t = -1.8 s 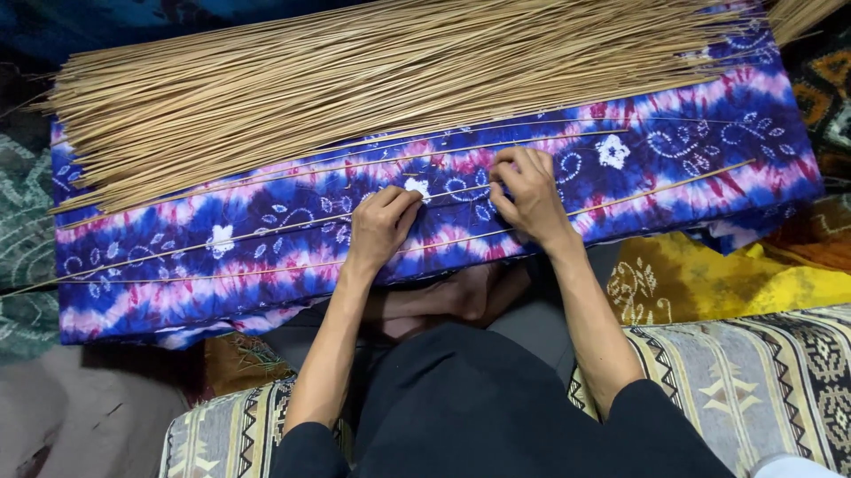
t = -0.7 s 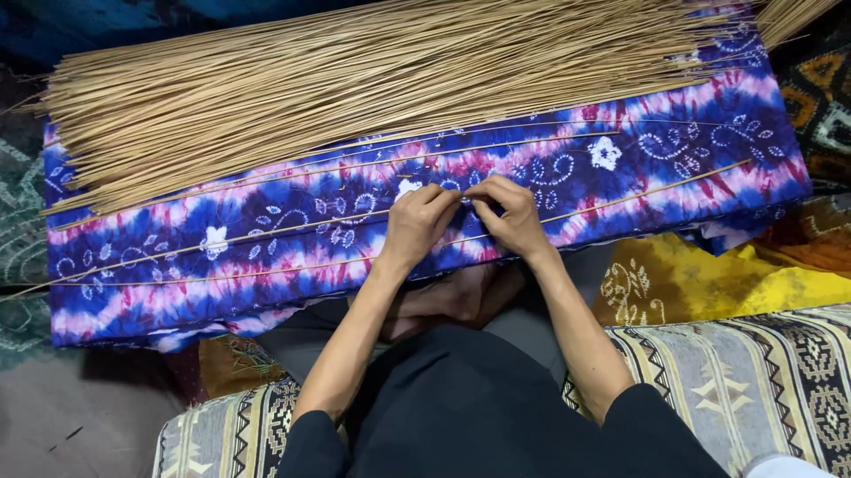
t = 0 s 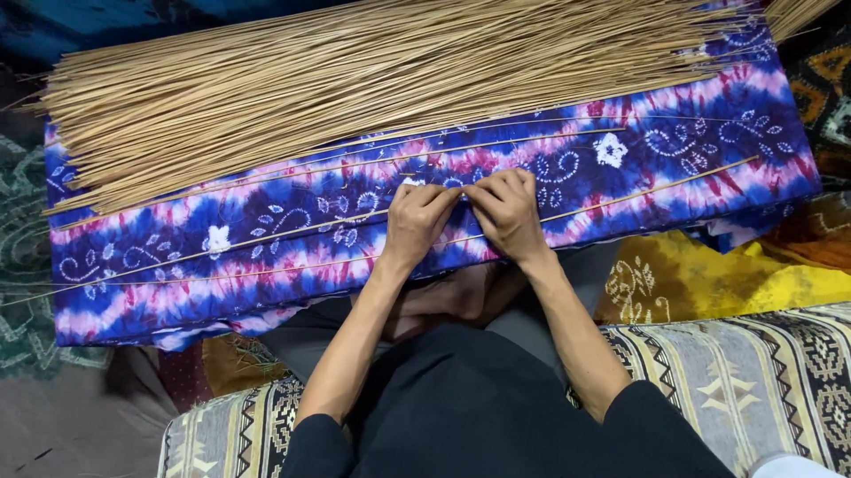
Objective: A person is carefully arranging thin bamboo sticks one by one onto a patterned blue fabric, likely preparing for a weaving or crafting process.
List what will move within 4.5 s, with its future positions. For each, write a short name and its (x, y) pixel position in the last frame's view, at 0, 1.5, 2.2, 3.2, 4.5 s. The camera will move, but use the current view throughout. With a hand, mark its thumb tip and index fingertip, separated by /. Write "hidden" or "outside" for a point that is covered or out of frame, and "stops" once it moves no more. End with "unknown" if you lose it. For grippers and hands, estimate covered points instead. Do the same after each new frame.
thin bamboo stick: (206, 252) (215, 243) (230, 233) (273, 207) (329, 218)
left hand: (456, 194)/(460, 193) (431, 196)/(433, 195) (426, 193)/(430, 190) (431, 195)/(432, 195) (427, 197)/(428, 198)
right hand: (471, 197)/(463, 190) (480, 184)/(488, 196) (457, 187)/(458, 185) (448, 196)/(448, 195) (452, 194)/(456, 192)

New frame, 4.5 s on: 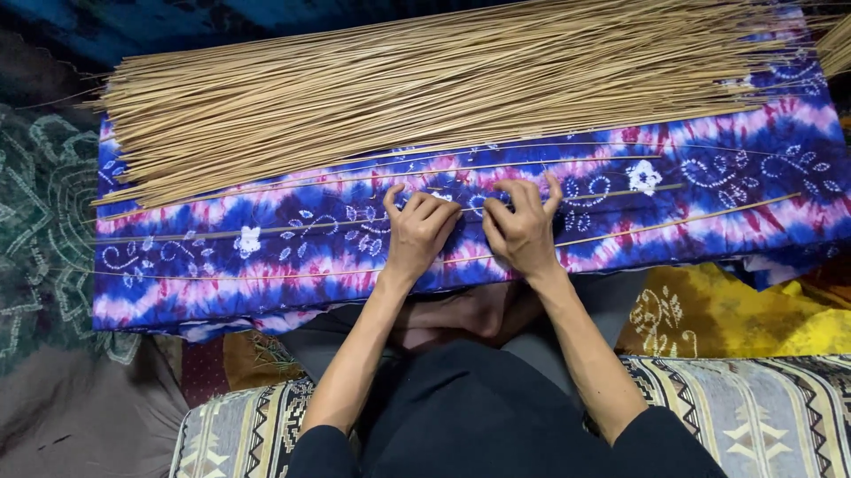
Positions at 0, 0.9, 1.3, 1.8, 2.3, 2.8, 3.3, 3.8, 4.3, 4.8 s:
thin bamboo stick: (362, 222) (382, 217) (384, 217) (444, 211) (457, 209) (463, 210) (465, 206) (475, 204) (473, 211) (481, 208)
left hand: (459, 208)/(459, 210) (459, 209)/(458, 209) (458, 208)/(457, 210) (459, 209)/(462, 206) (456, 207)/(459, 206) (456, 209)/(459, 209) (443, 208)/(446, 206) stops

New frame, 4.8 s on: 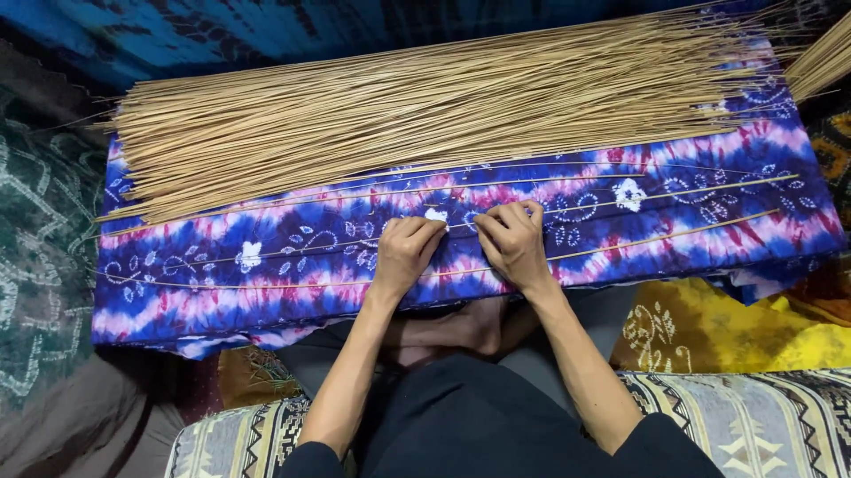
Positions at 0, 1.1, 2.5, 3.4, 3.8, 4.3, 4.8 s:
thin bamboo stick: (476, 223) (492, 221) (519, 216) (538, 208) (540, 207) (539, 216) (538, 218)
left hand: (442, 227)/(445, 226) (441, 227)/(444, 226) (441, 225)/(443, 224) (440, 224)/(440, 223) (436, 226)/(440, 221) (434, 224)/(436, 225) (409, 213)/(410, 221)

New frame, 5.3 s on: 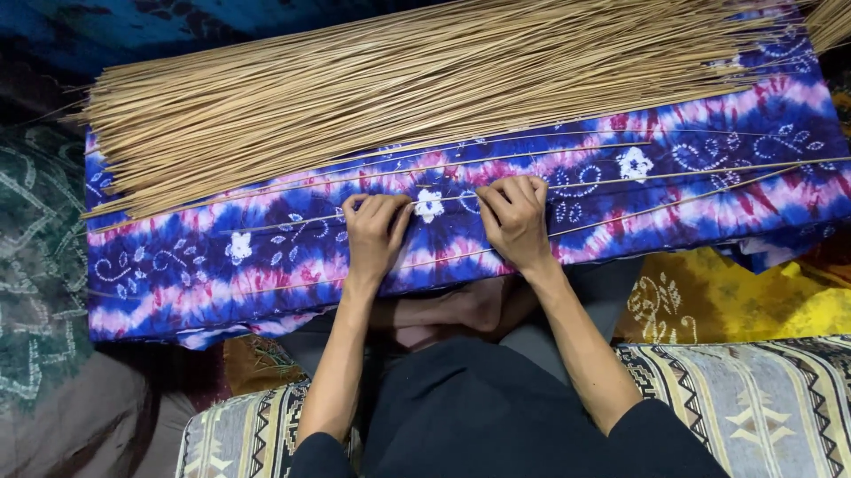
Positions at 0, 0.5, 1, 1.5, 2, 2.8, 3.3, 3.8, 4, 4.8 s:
left hand: (413, 205)/(413, 202) (420, 207)/(418, 201) (404, 199)/(406, 199) (414, 206)/(410, 207) (421, 214)/(421, 198) (422, 212)/(418, 203) (415, 211)/(413, 215) (391, 192)/(384, 203) (404, 215)/(395, 197) (379, 197)/(366, 198)

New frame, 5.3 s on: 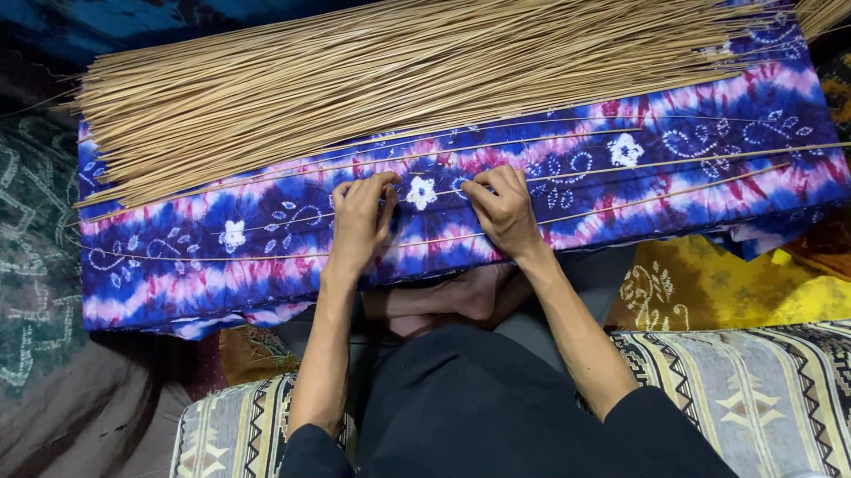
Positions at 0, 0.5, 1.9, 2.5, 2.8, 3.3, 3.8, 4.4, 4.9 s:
thin bamboo stick: (537, 179) (538, 179) (556, 177) (564, 176) (568, 177) (569, 178) (575, 178) (574, 183) (575, 188)
left hand: (397, 198)/(400, 178) (363, 186)/(368, 181) (414, 210)/(418, 205) (423, 209)/(420, 213) (395, 185)/(396, 188) (425, 213)/(420, 211) (393, 193)/(396, 195) (392, 212)/(391, 210) (318, 161)/(327, 179)
right hand: (467, 188)/(463, 190) (466, 187)/(464, 189) (436, 201)/(431, 201) (439, 200)/(433, 204) stops

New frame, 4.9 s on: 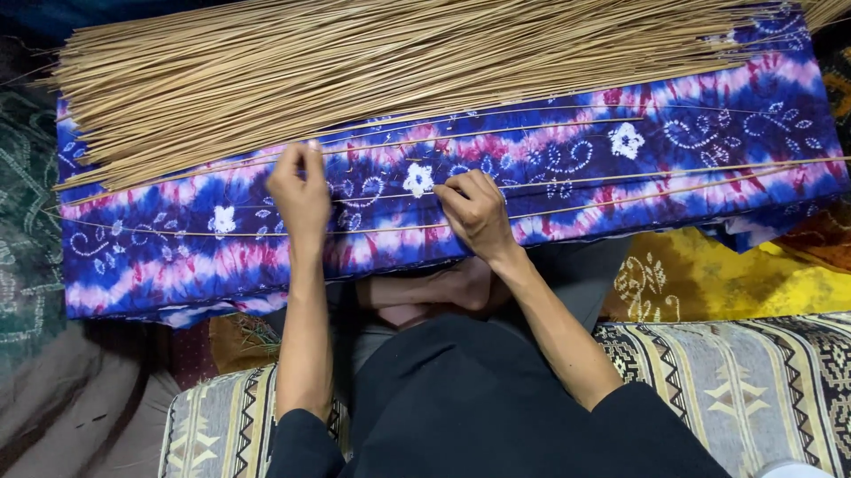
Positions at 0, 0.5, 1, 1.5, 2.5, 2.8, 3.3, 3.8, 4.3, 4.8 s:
left hand: (313, 146)/(322, 164) (389, 197)/(385, 170) (259, 144)/(239, 141) (420, 199)/(421, 193) (413, 196)/(409, 191) (426, 203)/(421, 203) (379, 169)/(380, 172) (425, 200)/(421, 195) (421, 199)/(420, 202) (390, 171)/(391, 176)

